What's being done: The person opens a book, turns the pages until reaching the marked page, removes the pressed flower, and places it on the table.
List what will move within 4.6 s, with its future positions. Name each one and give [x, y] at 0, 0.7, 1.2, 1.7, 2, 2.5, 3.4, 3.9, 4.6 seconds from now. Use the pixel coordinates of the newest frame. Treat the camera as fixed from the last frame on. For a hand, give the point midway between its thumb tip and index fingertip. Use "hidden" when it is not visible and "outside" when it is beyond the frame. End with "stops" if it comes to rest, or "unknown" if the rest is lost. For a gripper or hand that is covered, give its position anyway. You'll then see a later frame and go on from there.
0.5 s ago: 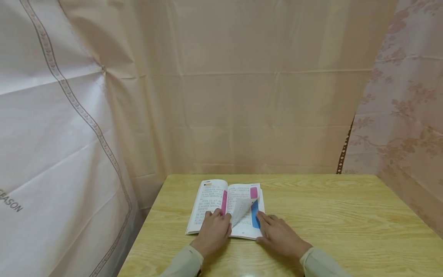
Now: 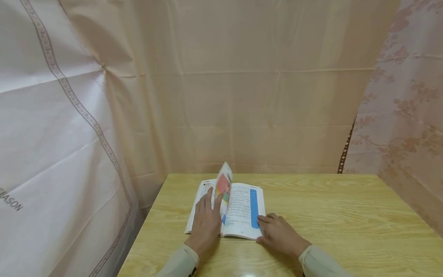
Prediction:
left hand: [220, 203] [220, 219] [234, 231] [234, 225] [229, 215] [227, 211] [219, 204] [234, 234] [231, 217]
right hand: [258, 232] [260, 235] [261, 229] [258, 212] [257, 229] [258, 231] [259, 232] [262, 229] [258, 227]

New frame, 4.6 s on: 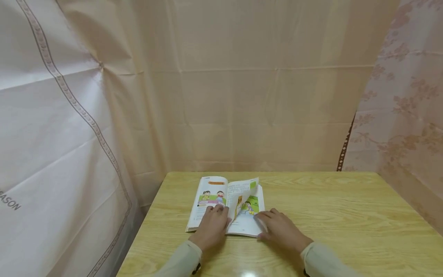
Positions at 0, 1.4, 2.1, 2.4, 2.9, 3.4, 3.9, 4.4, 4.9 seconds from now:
left hand: [230, 215] [234, 229] [233, 223] [230, 221] [217, 207] [209, 203] [208, 199] [231, 225] [237, 227]
right hand: [257, 225] [258, 230] [258, 215] [259, 231] [259, 231] [259, 231] [260, 228] [261, 226] [260, 220]

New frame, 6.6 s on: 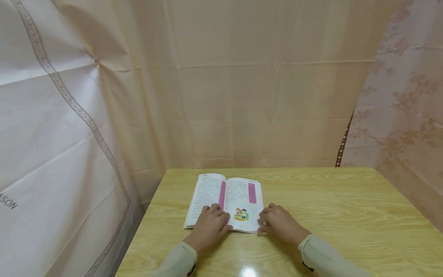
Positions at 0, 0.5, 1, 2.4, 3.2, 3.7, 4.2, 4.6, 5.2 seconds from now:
left hand: [231, 224] [234, 229] [231, 218] [218, 211] [232, 219] [226, 210] [211, 199] [212, 204] [234, 227]
right hand: [259, 226] [258, 216] [257, 225] [258, 227] [256, 208] [257, 227] [257, 227] [257, 228] [260, 222]

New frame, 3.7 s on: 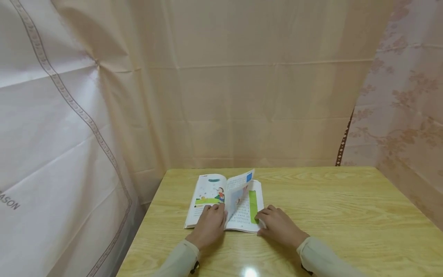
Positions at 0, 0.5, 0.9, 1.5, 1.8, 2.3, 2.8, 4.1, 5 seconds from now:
left hand: [226, 210] [212, 198] [213, 204] [235, 226] [233, 222] [226, 207] [217, 198] [233, 223] [226, 214]
right hand: [257, 226] [257, 226] [257, 227] [260, 222] [257, 209] [255, 227] [255, 227] [256, 214] [256, 223]

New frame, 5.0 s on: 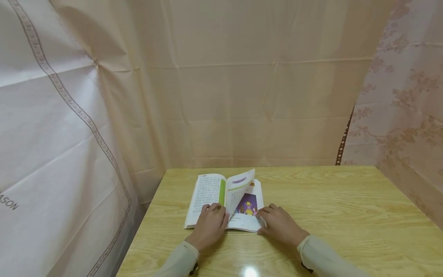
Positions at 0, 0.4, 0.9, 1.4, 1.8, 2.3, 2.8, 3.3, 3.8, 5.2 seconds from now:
left hand: [228, 214] [218, 211] [213, 205] [234, 223] [232, 217] [229, 214] [218, 201] [216, 204] [234, 223] [213, 212]
right hand: [258, 223] [259, 224] [260, 221] [260, 219] [257, 204] [257, 223] [258, 225] [260, 223] [258, 217] [257, 224]

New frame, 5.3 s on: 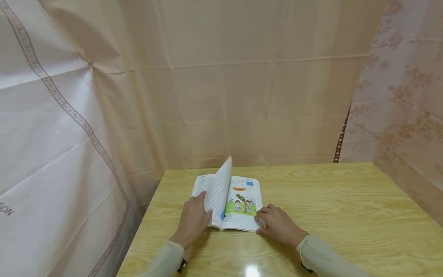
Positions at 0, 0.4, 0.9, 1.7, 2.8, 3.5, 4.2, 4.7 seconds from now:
pressed flower sprig: [241, 198] [241, 198] [241, 198] [241, 198] [240, 199] [244, 196] [249, 194] [255, 193]
left hand: [209, 204] [214, 206] [228, 217] [230, 218] [228, 217] [228, 217] [228, 217] [226, 213]
right hand: [257, 224] [257, 224] [256, 223] [249, 206] [251, 206] [255, 203] [260, 203] [267, 202]

